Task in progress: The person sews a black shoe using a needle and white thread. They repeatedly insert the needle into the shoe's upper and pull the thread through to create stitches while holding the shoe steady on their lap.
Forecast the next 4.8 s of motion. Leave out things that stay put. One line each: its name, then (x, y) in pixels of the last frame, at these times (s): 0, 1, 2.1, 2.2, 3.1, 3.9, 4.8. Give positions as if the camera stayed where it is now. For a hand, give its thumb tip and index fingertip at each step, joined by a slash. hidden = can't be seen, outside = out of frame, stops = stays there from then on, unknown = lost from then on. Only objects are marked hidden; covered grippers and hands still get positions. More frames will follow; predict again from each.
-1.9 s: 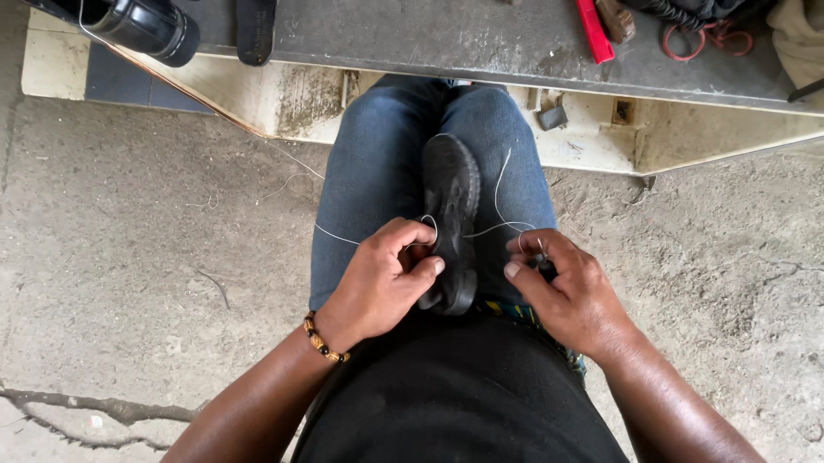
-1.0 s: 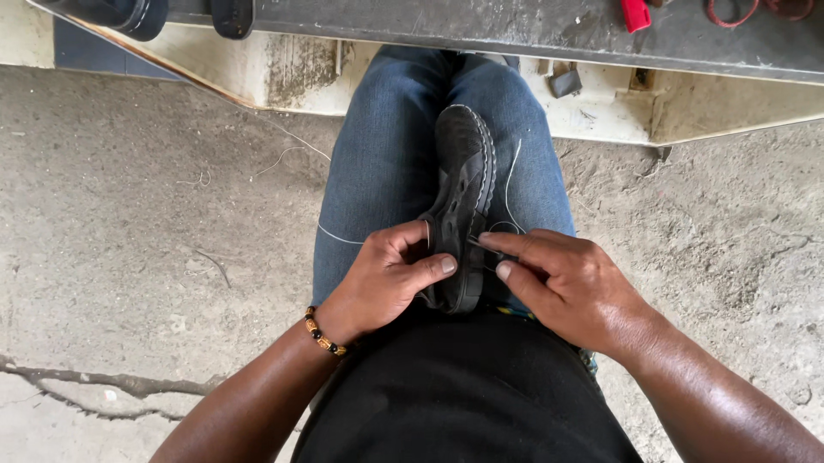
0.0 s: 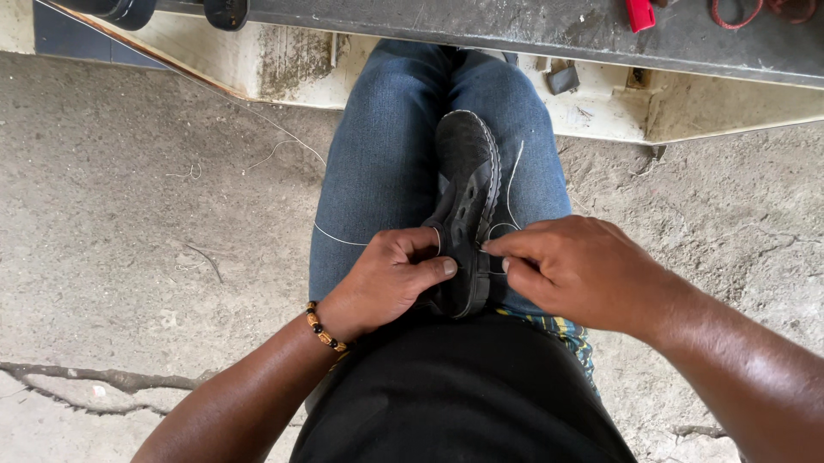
black shoe: (465, 212) (465, 230) (469, 235) (463, 235) (466, 228) (463, 234) (463, 234)
stitching awl needle: (496, 257) (501, 244) (514, 253) (520, 249) (554, 246) (517, 277) (517, 263)
white thread: (510, 212) (436, 244) (518, 205) (509, 226) (505, 230) (490, 260) (487, 249)
left hand: (447, 264)/(447, 266) (459, 266)/(461, 261) (438, 270)/(462, 253) (440, 272)/(465, 262) (474, 283)/(453, 257) (404, 274)/(416, 237) (360, 243)/(364, 205)
right hand: (505, 254)/(489, 250) (488, 264)/(487, 251) (491, 265)/(509, 257) (486, 256)/(526, 252) (520, 263)/(529, 240) (504, 274)/(505, 274) (500, 275)/(500, 257)

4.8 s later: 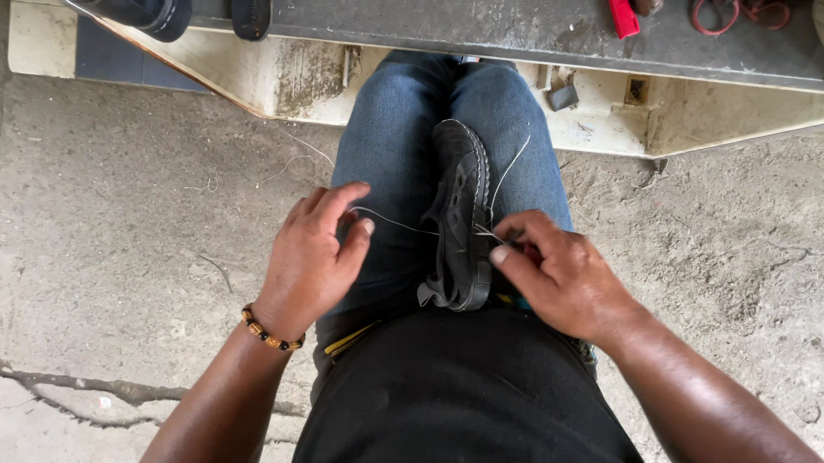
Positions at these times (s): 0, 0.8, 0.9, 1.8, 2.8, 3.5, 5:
black shoe: (461, 215) (460, 213) (460, 213) (461, 211) (465, 209) (459, 187) (452, 187)
stitching awl needle: (512, 244) (573, 254) (690, 253) (509, 238) (535, 277) (505, 228) hidden
white thread: (484, 230) (515, 236) (527, 223) (492, 230) (506, 205) (492, 214) (335, 240)
left hand: (365, 226)/(369, 189) (420, 260)/(426, 228) (418, 262)/(417, 238) (430, 262)/(435, 228) (461, 255)/(455, 236) (452, 238)/(449, 233) (444, 248)/(438, 251)
right hand: (497, 255)/(497, 239) (579, 259)/(553, 256) (717, 240)/(669, 285) (459, 259)/(508, 237) (494, 287)/(501, 246) (505, 237)/(485, 212) (477, 230)/(472, 233)

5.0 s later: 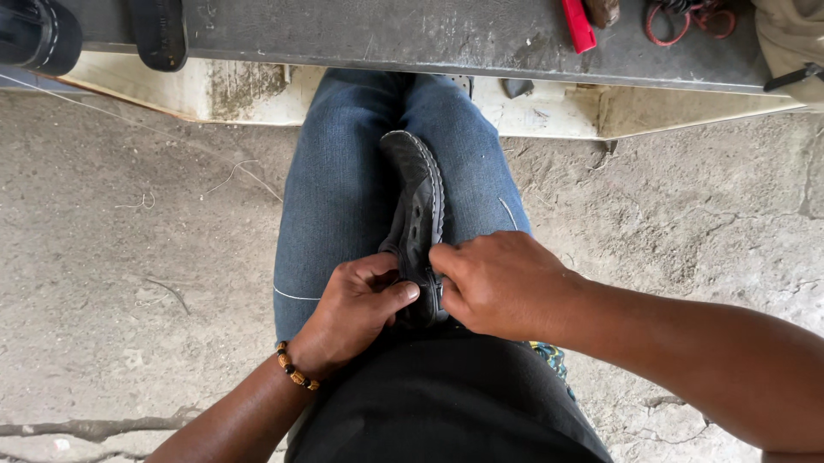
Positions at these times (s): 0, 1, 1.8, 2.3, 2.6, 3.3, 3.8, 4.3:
black shoe: (417, 225) (429, 261) (421, 261) (422, 259) (422, 263) (422, 261) (422, 265) (427, 265)
stitching awl needle: hidden (476, 286) (463, 286) (479, 285) (485, 281) (472, 296) (479, 285) (494, 300)
white thread: (296, 297) (348, 280) (395, 330) (454, 262) (453, 258) (343, 268) (351, 276) (457, 290)
left hand: (414, 290)/(409, 294) (285, 284)/(249, 268) (370, 379)/(388, 372) (405, 312)/(424, 291) (436, 323)/(405, 278) (219, 269)/(223, 242) (314, 294)/(303, 257) (398, 321)/(409, 271)
right hand: (448, 280)/(443, 279) (466, 298)/(467, 279) (454, 299)/(470, 284) (451, 297)/(476, 281) (452, 300)/(473, 266) (434, 328)/(462, 298) (476, 288)/(469, 276) (486, 304)/(470, 292)

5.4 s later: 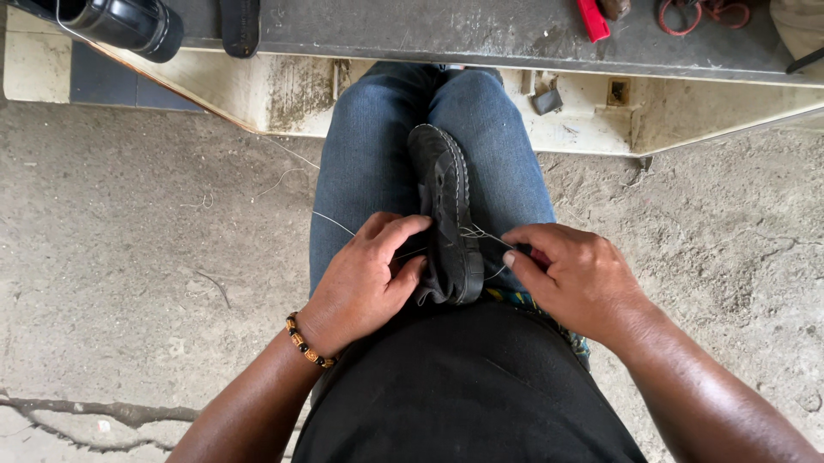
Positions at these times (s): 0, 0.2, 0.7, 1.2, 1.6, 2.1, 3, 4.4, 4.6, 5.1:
black shoe: (447, 213) (445, 214) (450, 214) (447, 213) (444, 213) (446, 212) (443, 190) (440, 193) (438, 195) (450, 226)
stitching awl needle: (521, 250) (560, 247) (529, 242) (515, 234) (488, 240) (487, 238) (520, 251) (462, 233) (470, 238) (491, 250)
white thread: (479, 233) (503, 226) (481, 227) (480, 228) (409, 231) (401, 228) (489, 211) (474, 210) (472, 213) (401, 236)
left hand: (418, 262)/(429, 222) (417, 264)/(428, 225) (424, 263)/(430, 219) (432, 262)/(425, 239) (386, 230)/(353, 248) (366, 221)/(336, 242) (451, 242)/(441, 246) (439, 249)/(412, 257) (438, 254)/(433, 255) (429, 260)/(435, 250)
right hand: (512, 257)/(506, 244) (562, 242)/(543, 237) (512, 238)/(502, 190) (471, 240)/(492, 218) (447, 256)/(493, 255) (454, 253)/(493, 250) (520, 249)/(488, 229) (479, 249)/(473, 241) (467, 242)/(476, 244) (488, 259)/(485, 252)

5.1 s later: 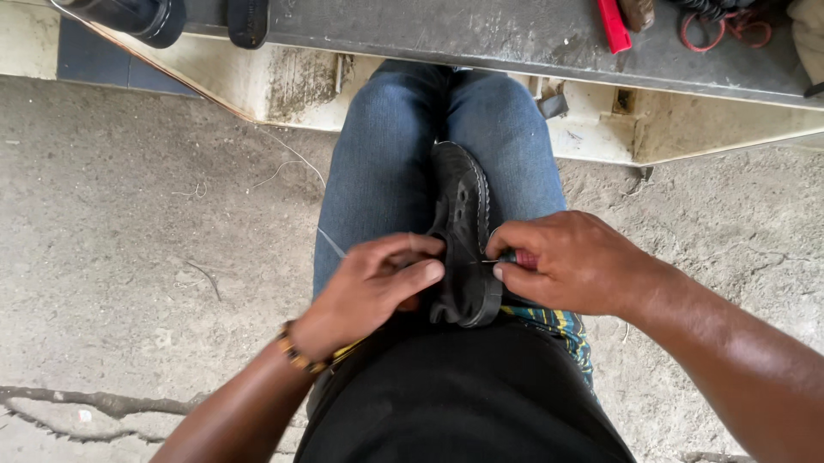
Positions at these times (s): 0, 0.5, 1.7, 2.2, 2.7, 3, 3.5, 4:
black shoe: (463, 233) (463, 219) stops
stitching awl needle: (505, 258) (505, 247) (511, 258) (516, 247) (520, 252) (614, 278) (521, 255) (560, 254)
white thread: (412, 240) (430, 257) (487, 241) (395, 230) (490, 250) (535, 246) (420, 263) (507, 252)
left hand: (442, 268)/(446, 256) (424, 260)/(440, 253) (404, 248)/(411, 218) (337, 208)/(328, 174) (419, 264)/(434, 219) (421, 273)/(439, 229) (403, 288)/(376, 299) (423, 280)/(433, 263)
right hand: (501, 268)/(497, 260) (499, 253)/(509, 246) (466, 289)/(504, 258) (505, 252)/(503, 239) (521, 260)/(518, 243) (620, 275)/(597, 250) (508, 259)/(496, 220) (542, 251)/(526, 238)

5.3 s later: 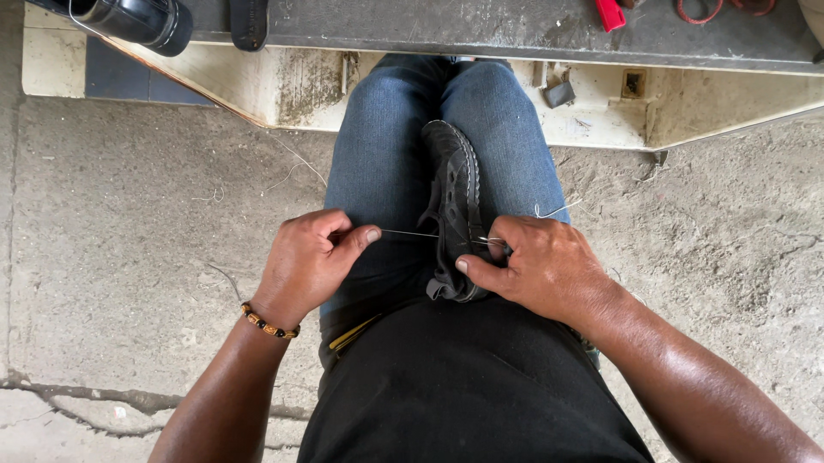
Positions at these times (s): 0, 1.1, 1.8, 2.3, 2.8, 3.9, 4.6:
black shoe: (453, 210) (449, 193) (448, 198) (452, 199) (453, 199) (448, 202) (455, 208)
stitching awl needle: (498, 244) (552, 240) (616, 219) (503, 253) (505, 252) hidden (492, 241)
white thread: (409, 233) (492, 231) (514, 224) (514, 225) (514, 225) (514, 225) (399, 254)
left hand: (372, 230)/(349, 247) (461, 245)/(452, 238) (460, 252)/(450, 253) (453, 259)/(446, 260) (453, 258)/(450, 259) (446, 262)/(445, 264) (366, 272)/(344, 244)
right hand: (464, 259)/(499, 255) (542, 245)/(524, 219) (591, 233)/(582, 241) (504, 266)/(485, 238) (507, 254)/(483, 233) (489, 257)/(485, 256) (490, 249)/(497, 237)

